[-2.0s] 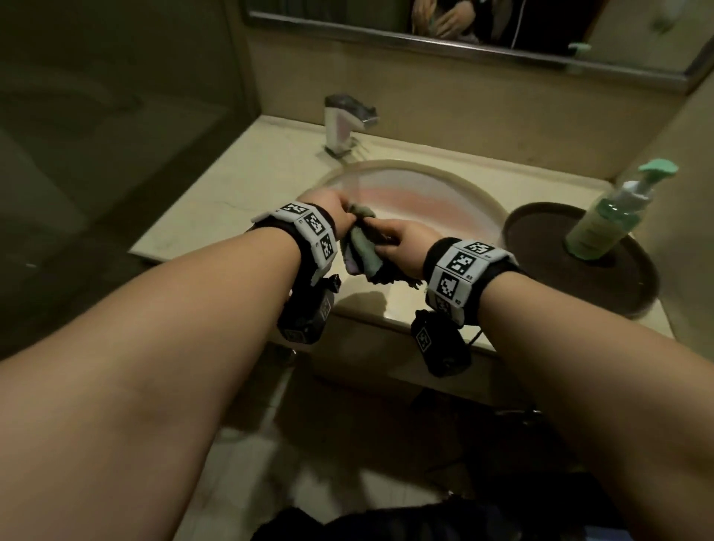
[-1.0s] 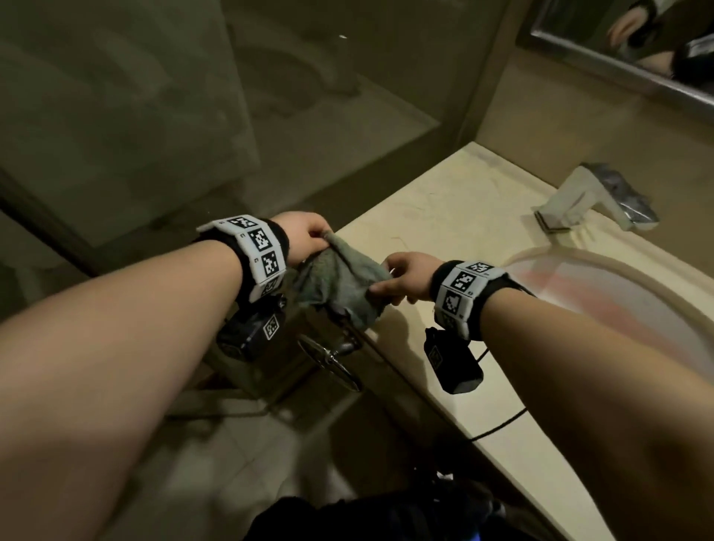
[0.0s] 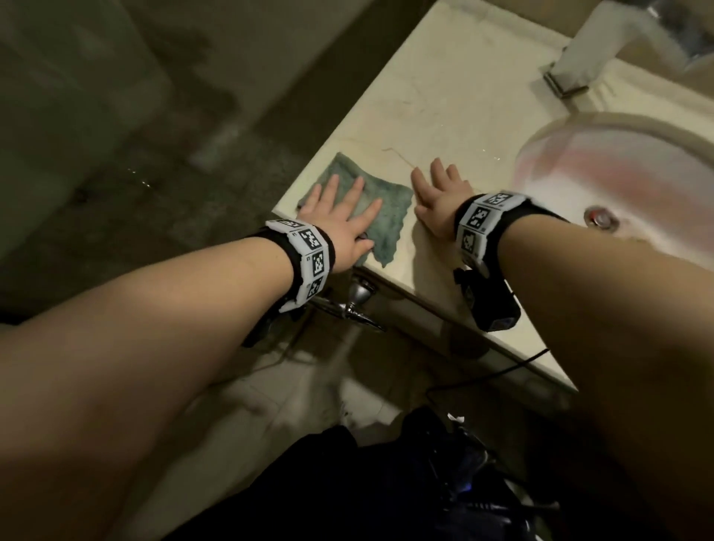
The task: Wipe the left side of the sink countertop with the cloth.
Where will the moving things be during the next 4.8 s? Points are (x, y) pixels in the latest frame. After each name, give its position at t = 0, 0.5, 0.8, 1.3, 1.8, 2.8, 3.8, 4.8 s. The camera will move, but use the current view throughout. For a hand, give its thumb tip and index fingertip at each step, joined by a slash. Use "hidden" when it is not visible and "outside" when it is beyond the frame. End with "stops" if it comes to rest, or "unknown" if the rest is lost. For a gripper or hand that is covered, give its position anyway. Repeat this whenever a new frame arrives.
gray-green cleaning cloth: (359, 209) (334, 186) (330, 170) (306, 210) (347, 201) (321, 208) (349, 174) (373, 229)
left hand: (373, 237)/(378, 194) (355, 206)/(349, 168) (328, 183)/(326, 150) (320, 227)/(315, 189) (363, 219)/(364, 183) (335, 231)/(334, 192) (361, 191)/(367, 163) (394, 255)/(402, 218)
right hand: (417, 205)/(415, 169) (424, 207)/(414, 168) (423, 214)/(416, 167) (414, 223)/(418, 173) (416, 235)/(414, 176) (417, 216)/(416, 173) (440, 229)/(420, 167) (446, 201)/(435, 161)

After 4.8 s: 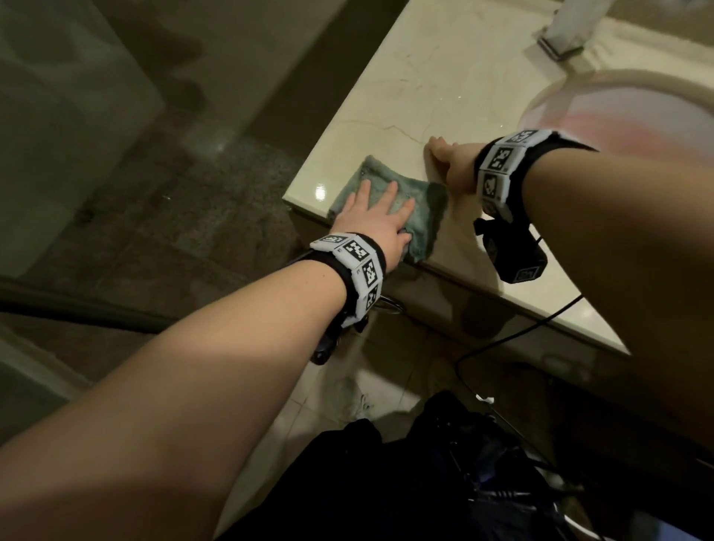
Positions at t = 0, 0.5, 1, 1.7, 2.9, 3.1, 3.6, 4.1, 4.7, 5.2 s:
gray-green cleaning cloth: (385, 205) (405, 225) (373, 143) outside outside outside outside (427, 16) outside (429, 11)
left hand: (409, 228)/(412, 192) (387, 252)/(435, 229) (364, 129)/(375, 122) outside (477, 14)/outside (480, 15)/outside (428, 18)/outside (413, 43)/(428, 13) (431, 10)/outside (406, 38)/(431, 8)
right hand: (455, 170)/(439, 133) (454, 169)/(446, 138) (506, 137)/(505, 97) (523, 29)/(528, 10) (475, 38)/(519, 1) (473, 43)/outside (471, 44)/(523, 2) stops

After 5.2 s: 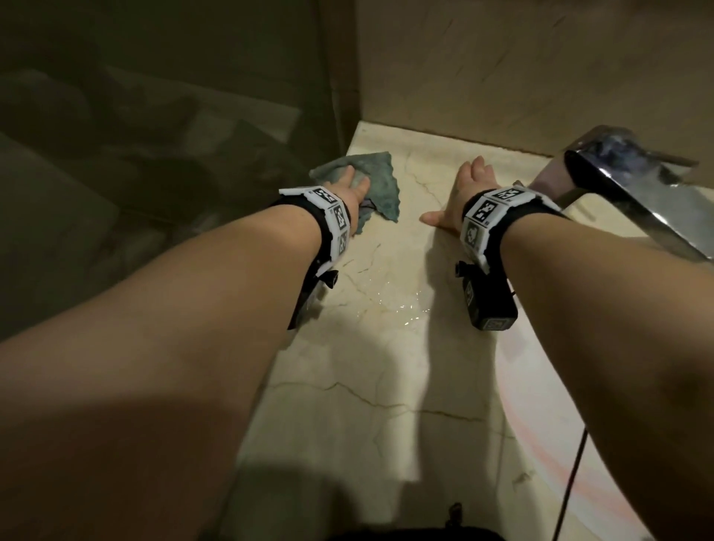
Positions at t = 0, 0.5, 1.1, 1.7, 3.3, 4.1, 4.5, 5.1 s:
gray-green cleaning cloth: (363, 186) (386, 144) (391, 192) (436, 153) (364, 195) (382, 140) (375, 186) (405, 158)
left hand: (340, 226)/(365, 176) (368, 177)/(390, 138) (378, 231)/(406, 191) (414, 204)/(452, 152) (355, 207)/(356, 180) (362, 165)/(380, 134) (350, 234)/(386, 183) (374, 208)/(412, 157)
right hand: (420, 217)/(470, 159) (418, 217)/(469, 159) (421, 224)/(474, 161) (422, 234)/(476, 155) stops

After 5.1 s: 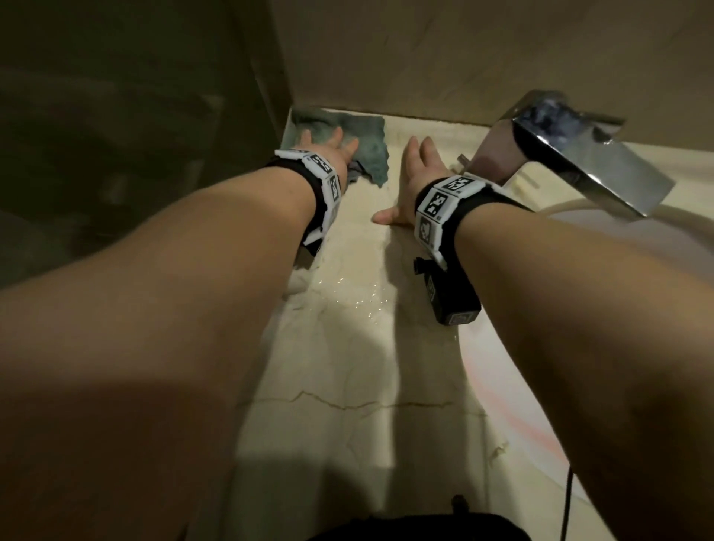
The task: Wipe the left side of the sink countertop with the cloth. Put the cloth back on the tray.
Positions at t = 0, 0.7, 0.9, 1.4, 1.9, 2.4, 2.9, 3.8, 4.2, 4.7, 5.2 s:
gray-green cleaning cloth: (345, 142) (348, 169) (352, 182) (388, 126) (343, 126) (311, 163) (341, 178) (504, 237) (547, 252) (651, 269) outside
left hand: (320, 199)/(353, 139) (338, 223)/(368, 168) (337, 241)/(371, 180) (363, 207)/(404, 132) (312, 170)/(350, 124) (284, 221)/(310, 156) (294, 199)/(313, 163) (567, 237)/(513, 177) (544, 238)/(554, 196) (657, 260)/(685, 224) outside
right hand: (372, 219)/(415, 134) (374, 220)/(419, 128) (374, 224)/(413, 128) (376, 227)/(412, 126) (373, 228)/(410, 131) (376, 223)/(411, 131) (409, 200)/(428, 143) (575, 224)/(550, 225) (629, 235)/(594, 236) (680, 281)/(678, 253) outside

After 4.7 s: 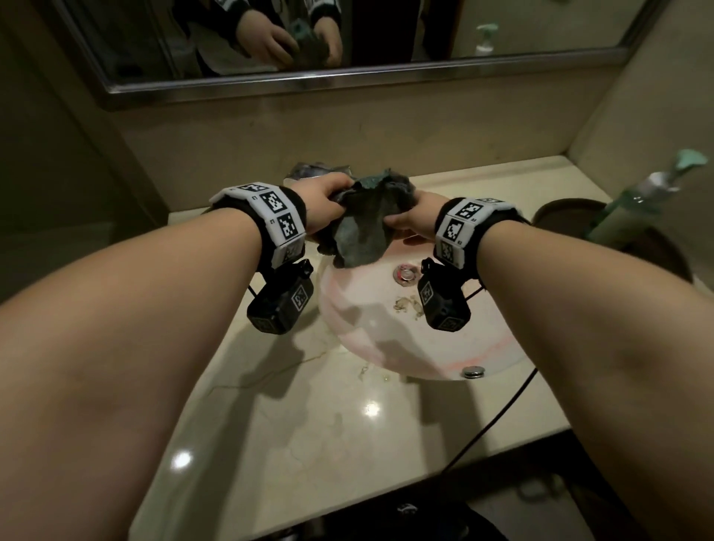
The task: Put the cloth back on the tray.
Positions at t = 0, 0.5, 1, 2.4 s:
gray-green cleaning cloth: (366, 218) (476, 209) (613, 241) (599, 280)
left hand: (347, 207)/(360, 192) (452, 204)/(459, 184) (575, 233)/(604, 213) (583, 259)/(575, 243)
right hand: (382, 220)/(386, 211) (512, 206)/(492, 190) (654, 243)/(635, 230) (625, 266)/(608, 252)

